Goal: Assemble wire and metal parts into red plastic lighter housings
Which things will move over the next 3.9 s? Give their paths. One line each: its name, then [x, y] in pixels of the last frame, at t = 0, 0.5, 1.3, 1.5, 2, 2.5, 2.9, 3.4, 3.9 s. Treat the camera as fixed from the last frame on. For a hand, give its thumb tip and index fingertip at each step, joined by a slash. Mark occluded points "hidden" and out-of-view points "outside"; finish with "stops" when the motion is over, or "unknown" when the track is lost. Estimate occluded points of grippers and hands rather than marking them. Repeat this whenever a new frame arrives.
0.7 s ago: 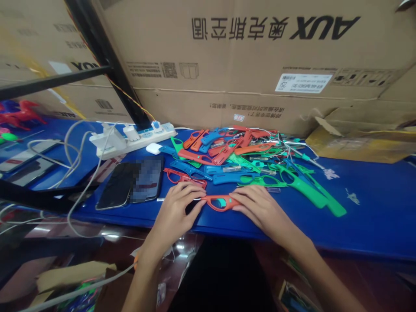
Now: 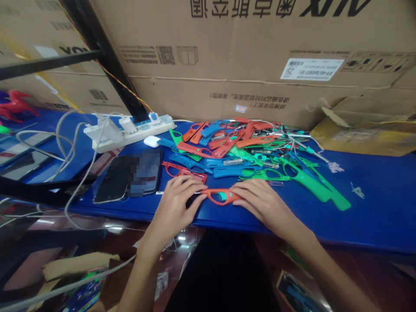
red utility lighter with metal nozzle: [224, 196] [224, 197] [223, 196] [224, 198] [226, 196] [228, 198] [241, 207] [239, 242] [213, 236]
left hand: [206, 195]/[209, 190] [205, 194]/[213, 190] [205, 194]/[213, 191] [205, 194]/[214, 194] [201, 196]/[212, 191] [213, 195]/[221, 193] [229, 200]/[247, 201] [218, 177]/[235, 167] [213, 204]/[203, 209]
right hand: [236, 204]/[230, 192] [237, 203]/[229, 191] [238, 202]/[229, 195] [237, 204]/[230, 197] [244, 203]/[234, 192] [245, 206]/[236, 196] [240, 209]/[241, 214] [219, 259]/[229, 262] [210, 247]/[215, 263]

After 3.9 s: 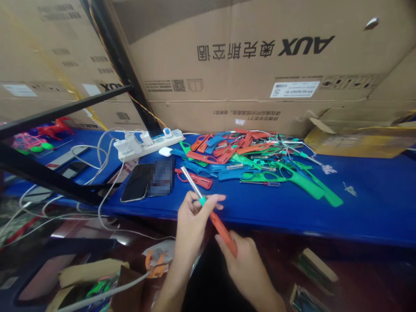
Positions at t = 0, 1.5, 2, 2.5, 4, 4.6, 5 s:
red utility lighter with metal nozzle: [219, 225] [192, 202] [205, 186] [220, 183] [199, 184] [210, 173] [208, 173]
left hand: [219, 196]/[211, 201] [183, 176]/[197, 190] [186, 168]/[205, 174] [216, 171]/[218, 171] [185, 172]/[196, 172] [222, 172]/[215, 166] [213, 171]/[217, 172]
right hand: [217, 237]/[222, 253] [305, 201]/[292, 195] unknown

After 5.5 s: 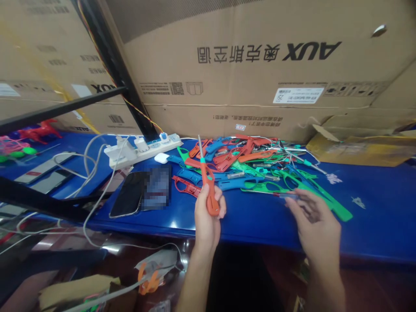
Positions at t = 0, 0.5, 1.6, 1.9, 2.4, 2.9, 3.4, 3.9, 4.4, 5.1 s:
small screwdriver with purple and red handle: [281, 195] [253, 203] [250, 200] [250, 199] [247, 203] [245, 198] [245, 202] stops
right hand: [288, 199]/[296, 188] [281, 196]/[271, 196] [269, 198]/[277, 182] [270, 197]/[271, 181] [257, 198]/[259, 188] [262, 197]/[262, 179] [258, 199]/[261, 183] [261, 200]/[258, 186] [261, 201]/[264, 181] [260, 204]/[264, 182]

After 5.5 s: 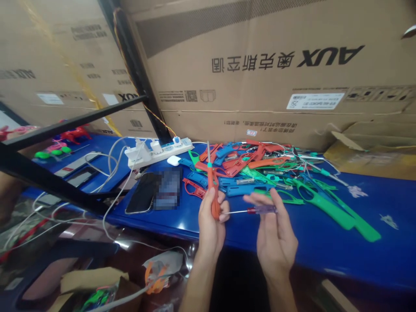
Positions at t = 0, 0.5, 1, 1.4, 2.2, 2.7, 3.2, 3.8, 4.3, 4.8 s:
red utility lighter with metal nozzle: [213, 185] [213, 186] [216, 185] [214, 186] [211, 188] [211, 188] [220, 187] [223, 181] [218, 184] [205, 180]
small screwdriver with purple and red handle: [251, 211] [251, 212] [252, 213] [250, 216] [251, 222] [253, 220] [259, 227] [252, 227] [249, 231] [257, 214]
left hand: [218, 187]/[217, 198] [218, 187]/[218, 197] [220, 187]/[219, 196] [218, 187]/[217, 197] [214, 190]/[214, 194] [215, 190]/[215, 193] [225, 190]/[224, 186] [227, 188]/[225, 183] [223, 192]/[222, 182] [211, 185]/[210, 178]
right hand: [269, 213]/[271, 192] [265, 214]/[272, 193] [262, 213]/[266, 205] [261, 218]/[264, 206] [259, 223]/[259, 215] [260, 217]/[264, 218] [261, 219]/[262, 235] [250, 220]/[264, 239] [245, 227]/[247, 239] [257, 215]/[251, 215]

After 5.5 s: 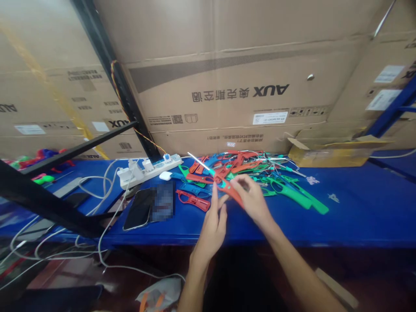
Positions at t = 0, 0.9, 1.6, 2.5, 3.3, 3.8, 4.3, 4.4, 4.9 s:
red utility lighter with metal nozzle: [225, 185] [246, 165] [252, 164] hidden hidden [313, 141] hidden hidden hidden
left hand: [225, 204]/[217, 184] [229, 207]/[218, 186] [231, 206]/[225, 190] [223, 201]/[222, 191] [222, 202]/[224, 191] [223, 200]/[226, 192] [214, 190]/[218, 185] [196, 168]/[201, 166] [206, 179]/[207, 173]
right hand: [229, 180]/[229, 183] [241, 165]/[241, 166] [250, 164]/[248, 160] unknown

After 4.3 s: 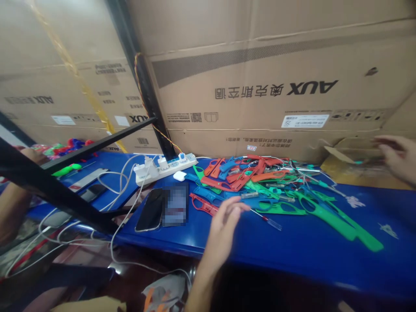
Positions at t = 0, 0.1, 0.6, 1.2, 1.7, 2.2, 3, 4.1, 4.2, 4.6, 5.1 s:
red lighter housing half: [239, 181] [239, 181] [239, 181] [239, 181] [247, 180] [245, 224] [254, 227] stops
metal nozzle tube with green collar and wire: hidden hidden hidden hidden hidden hidden hidden hidden hidden [300, 169] [302, 149]
left hand: [235, 203]/[239, 197] [216, 176]/[221, 173] [222, 185]/[224, 178] [215, 164]/[216, 169] [218, 170]/[218, 174] [213, 168]/[217, 164] [239, 180]/[242, 179] [224, 168]/[221, 163] [226, 166]/[223, 162] [231, 167]/[230, 164] [232, 168]/[232, 165]
right hand: [376, 147]/[364, 142] [351, 154]/[338, 146] [239, 227]/[235, 226] [242, 186]/[239, 177] [251, 178]/[245, 176] [250, 221]/[245, 231] [250, 228]/[254, 222] [294, 172]/[291, 168] [295, 175]/[291, 171] [311, 170]/[300, 167] [314, 153]/[309, 150]

